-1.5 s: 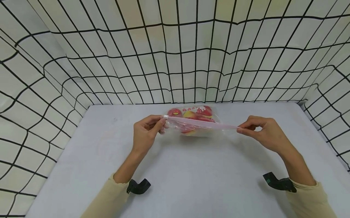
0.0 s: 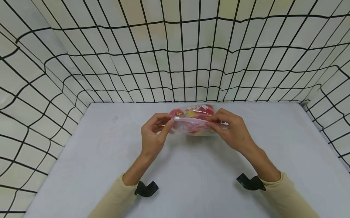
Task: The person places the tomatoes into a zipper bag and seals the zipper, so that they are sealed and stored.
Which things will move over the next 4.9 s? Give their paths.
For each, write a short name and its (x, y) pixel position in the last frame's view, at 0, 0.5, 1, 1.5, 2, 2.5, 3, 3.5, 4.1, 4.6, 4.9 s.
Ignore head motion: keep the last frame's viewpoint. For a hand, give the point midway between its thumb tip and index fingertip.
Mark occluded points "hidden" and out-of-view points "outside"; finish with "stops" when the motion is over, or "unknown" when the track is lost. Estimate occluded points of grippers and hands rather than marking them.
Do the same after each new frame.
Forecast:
left hand: (166, 119) (165, 122) (164, 121) (167, 120) (170, 122) (170, 123) (169, 124) (167, 124) (174, 127) (172, 127) (171, 126)
right hand: (200, 124) (198, 123) (196, 124) (182, 124) (175, 122) (175, 125) (177, 126) (181, 128) (181, 129) stops

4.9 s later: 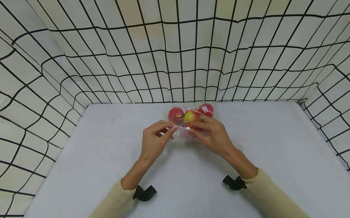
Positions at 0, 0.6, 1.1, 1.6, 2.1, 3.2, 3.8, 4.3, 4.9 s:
left hand: (170, 127) (167, 125) (166, 125) (165, 125) (164, 126) (161, 126) (161, 127) stops
right hand: (183, 130) (187, 130) (190, 130) (193, 130) (195, 131) (202, 131) (206, 133) (211, 132) (216, 133)

